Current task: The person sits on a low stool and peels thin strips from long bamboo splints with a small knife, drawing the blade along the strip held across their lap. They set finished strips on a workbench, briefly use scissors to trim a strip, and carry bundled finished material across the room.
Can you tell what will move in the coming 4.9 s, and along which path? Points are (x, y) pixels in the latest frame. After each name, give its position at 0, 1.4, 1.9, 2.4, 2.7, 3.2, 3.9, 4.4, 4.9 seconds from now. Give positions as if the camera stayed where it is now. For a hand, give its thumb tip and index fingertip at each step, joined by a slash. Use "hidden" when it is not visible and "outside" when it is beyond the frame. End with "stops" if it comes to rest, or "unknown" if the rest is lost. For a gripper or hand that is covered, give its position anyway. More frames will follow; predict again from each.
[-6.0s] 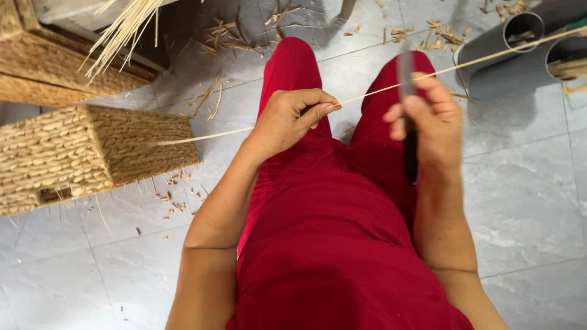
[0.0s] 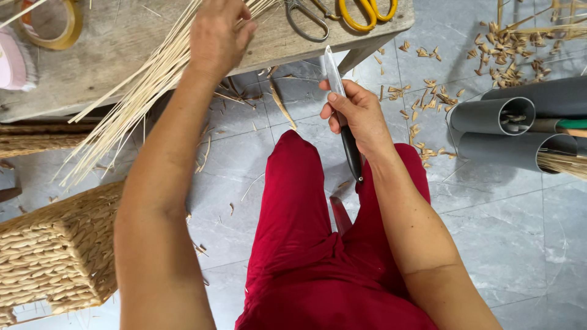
black-handled knife: (342, 115) (344, 118) (346, 117) (364, 173) (368, 242) (364, 254) (353, 253) (398, 249) (378, 257)
thin bamboo strip: hidden hidden hidden hidden (376, 196) (312, 158) (350, 183) (347, 217) (346, 225)
right hand: (330, 93)/(321, 86) (333, 92)/(325, 85) (342, 91)/(333, 88) (361, 154)/(355, 131) (360, 236)/(356, 195) (355, 236)/(341, 207) (346, 244)/(335, 227) (395, 235)/(390, 215) (371, 243)/(363, 225)

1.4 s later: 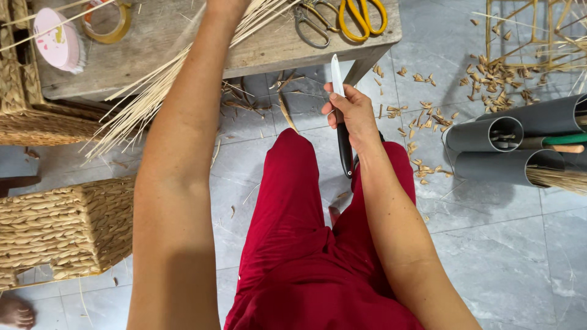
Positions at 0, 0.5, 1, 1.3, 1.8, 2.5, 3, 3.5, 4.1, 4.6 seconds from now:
black-handled knife: (341, 117) (343, 118) (356, 161) (357, 219) (353, 235) (342, 232) (385, 229) (366, 236) (455, 225) (416, 210)
thin bamboo strip: hidden hidden hidden (364, 173) (309, 142) (344, 171) (340, 201) (338, 207) (323, 197) (238, 155)
right hand: (332, 93)/(325, 88) (340, 94)/(332, 91) (354, 141)/(349, 122) (348, 209)/(346, 172) (345, 213)/(333, 186) (335, 220)/(326, 203) (382, 213)/(377, 194) (359, 219)/(353, 202) (468, 200)/(467, 186) (419, 189)/(416, 180)

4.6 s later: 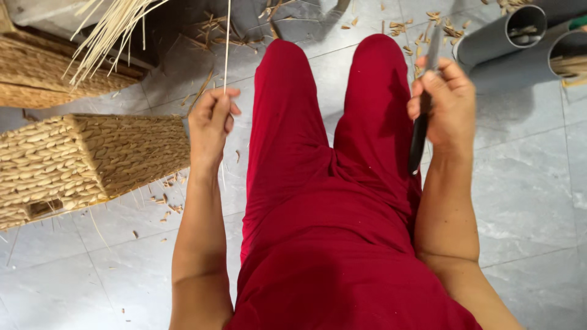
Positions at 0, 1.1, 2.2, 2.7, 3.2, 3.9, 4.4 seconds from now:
black-handled knife: (425, 99) outside outside outside outside (442, 37) (436, 54)
yellow-handled scissors: outside outside outside outside outside (453, 32) (446, 57)
thin bamboo strip: (227, 60) hidden hidden hidden outside (294, 17) (292, 67)
left hand: (227, 97)/(236, 95) outside outside outside outside (220, 92)/(227, 84) (228, 110)/(232, 102)
right hand: (428, 72)/(424, 64) outside outside outside outside (428, 85)/(428, 36) (406, 94)/(421, 49)

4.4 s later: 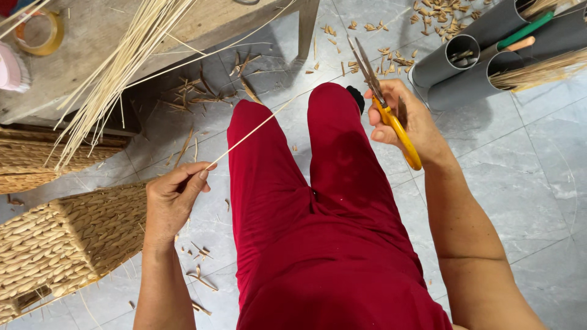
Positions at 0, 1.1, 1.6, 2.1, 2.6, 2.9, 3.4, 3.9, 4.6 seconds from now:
black-handled knife: (382, 99) hidden hidden (288, 117) (354, 130) (361, 136) (405, 131) (373, 143) (404, 139)
thin bamboo strip: (261, 125) (231, 83) (222, 80) (254, 103) (287, 138) (296, 148) (303, 154) (307, 153) (311, 135)
left hand: (207, 173)/(210, 165) (206, 161)/(211, 153) (216, 148)/(221, 142) (247, 134)/(250, 124) (259, 167)/(266, 161) (273, 169)/(281, 164) (275, 178)/(282, 173) (284, 173)/(291, 166) (275, 174)/(280, 170)

